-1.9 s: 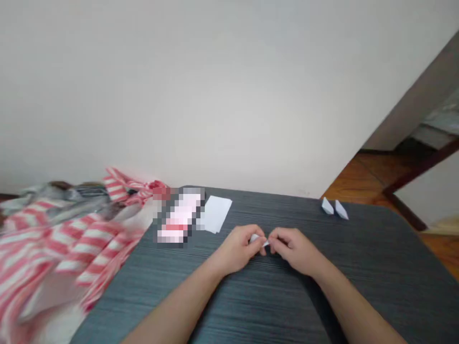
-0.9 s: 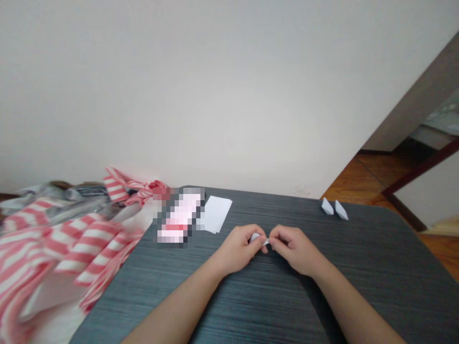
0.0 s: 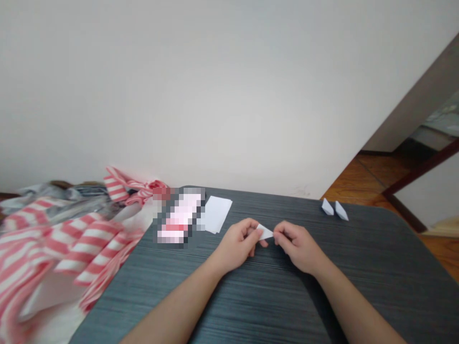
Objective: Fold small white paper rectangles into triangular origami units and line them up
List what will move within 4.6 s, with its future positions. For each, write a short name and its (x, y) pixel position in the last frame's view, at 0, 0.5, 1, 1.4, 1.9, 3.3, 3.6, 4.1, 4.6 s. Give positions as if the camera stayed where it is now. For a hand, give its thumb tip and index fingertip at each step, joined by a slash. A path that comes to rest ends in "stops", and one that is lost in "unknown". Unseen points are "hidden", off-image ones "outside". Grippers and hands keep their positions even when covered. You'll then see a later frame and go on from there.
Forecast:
small white folded paper: (264, 232) (267, 232) (263, 243) (270, 238) (266, 236) (264, 237) stops
left hand: (263, 230)/(265, 235) (266, 233)/(264, 243) (260, 236)/(270, 232) (264, 239)/(266, 242) (261, 235)/(267, 234) (265, 241)/(268, 242) (261, 234)/(263, 239) (262, 233)/(263, 240) (264, 237)/(265, 242)
right hand: (275, 235)/(277, 244) (276, 234)/(278, 242) (274, 238)/(277, 247) (272, 241)/(274, 249) (277, 232)/(281, 245) (277, 233)/(281, 244) (278, 232)/(274, 234) (275, 237)/(265, 234) (272, 237)/(272, 242)

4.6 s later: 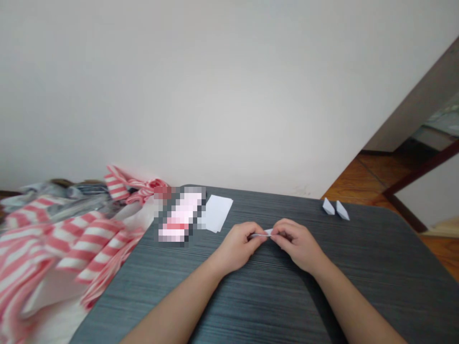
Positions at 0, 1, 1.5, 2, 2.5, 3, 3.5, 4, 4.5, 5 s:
left hand: (265, 236)/(265, 242) (266, 236)/(266, 231) (265, 234)/(268, 241) (264, 237)/(267, 241) (265, 237)/(267, 243) (265, 237)/(267, 242) (267, 236)/(265, 242) (267, 237)/(268, 244) (268, 241)/(269, 247) (267, 237)/(268, 238)
right hand: (273, 236)/(273, 241) (274, 233)/(274, 242) (272, 238)/(271, 234) (273, 238)/(274, 246) (271, 238)/(269, 242) (275, 236)/(270, 244) (271, 240)/(269, 252) (272, 240)/(274, 251) (272, 242)/(272, 253) (273, 239)/(274, 248)

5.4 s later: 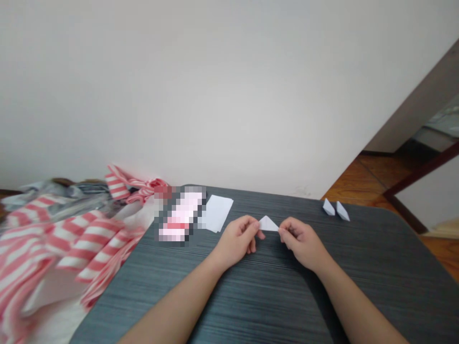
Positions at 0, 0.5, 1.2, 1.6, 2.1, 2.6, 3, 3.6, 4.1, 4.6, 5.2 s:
small white folded paper: (268, 225) (267, 226) (267, 229) (268, 234) (269, 237) (269, 237) (269, 236) (270, 236) (271, 237) (268, 233) (268, 232)
left hand: (261, 223)/(261, 232) (262, 226)/(263, 240) (263, 228)/(262, 240) (264, 232)/(267, 218) (269, 240)/(272, 234) (273, 245)/(271, 242) (272, 242)/(270, 239) (271, 242)/(271, 238) (271, 243)/(272, 239) (263, 234)/(266, 221) (270, 239)/(268, 240)
right hand: (280, 231)/(282, 238) (278, 233)/(281, 241) (278, 234)/(282, 244) (280, 236)/(284, 245) (273, 237)/(273, 239) (270, 239)/(270, 239) (272, 240)/(267, 237) (274, 240)/(268, 235) (273, 239)/(268, 232) (275, 238)/(267, 234) (271, 241)/(268, 224)

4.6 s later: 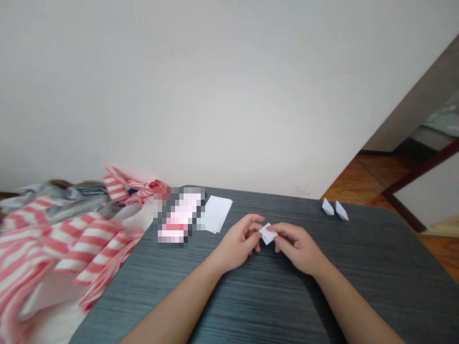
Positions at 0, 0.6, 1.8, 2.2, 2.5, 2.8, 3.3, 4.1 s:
small white folded paper: (268, 234) (267, 233) (267, 240) (269, 244) (270, 244) (267, 239) stops
left hand: (262, 235)/(265, 222) (269, 240)/(267, 240) (268, 245)/(264, 252) (268, 248)/(265, 253) (267, 249)/(265, 256) (266, 244)/(267, 253) (267, 237)/(268, 252) (263, 234)/(262, 250)
right hand: (274, 239)/(266, 235) (270, 241)/(267, 224) (270, 239)/(270, 246) (271, 238)/(272, 246) (272, 236)/(274, 247) (272, 238)/(277, 250) stops

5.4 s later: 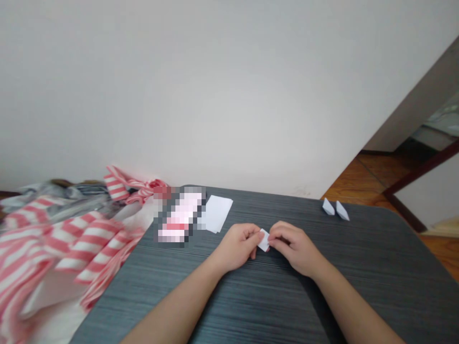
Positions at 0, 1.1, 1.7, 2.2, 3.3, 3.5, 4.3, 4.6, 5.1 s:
left hand: (265, 234)/(261, 249) (268, 239)/(267, 246) (266, 237)/(266, 247) (267, 237)/(266, 248) (263, 234)/(263, 249) (266, 236)/(267, 249) (263, 231)/(263, 246) (264, 231)/(261, 248) (267, 237)/(271, 248)
right hand: (270, 240)/(270, 248) (272, 236)/(271, 241) (272, 236)/(273, 246) (273, 237)/(276, 247) (272, 237)/(278, 251) (272, 238)/(278, 251) (275, 236)/(280, 251) (279, 235)/(267, 223) (274, 234)/(272, 236)

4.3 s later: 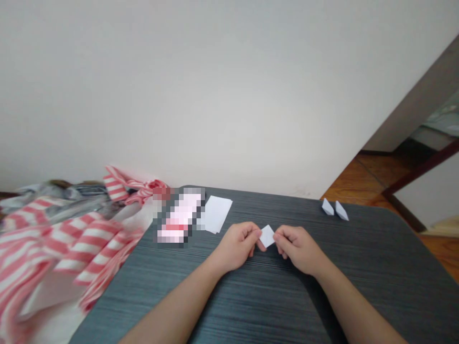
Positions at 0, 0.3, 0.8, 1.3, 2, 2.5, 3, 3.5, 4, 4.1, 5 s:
small white folded paper: (267, 236) (268, 238) (268, 237) (270, 246) (265, 240) (264, 239) stops
left hand: (262, 231)/(263, 246) (264, 231)/(261, 248) (267, 237)/(271, 248) (267, 240)/(264, 250) (265, 236)/(262, 245) (265, 234)/(261, 244) (266, 234)/(268, 247) (268, 239)/(270, 247) (266, 239)/(267, 249) (267, 239)/(267, 249) (267, 242)/(266, 256)
right hand: (275, 236)/(280, 252) (278, 235)/(267, 223) (274, 234)/(272, 236) (271, 238)/(266, 235) (272, 241)/(268, 242) (269, 245)/(266, 241) (271, 239)/(271, 247) (271, 238)/(268, 233) (272, 239)/(274, 250) stops

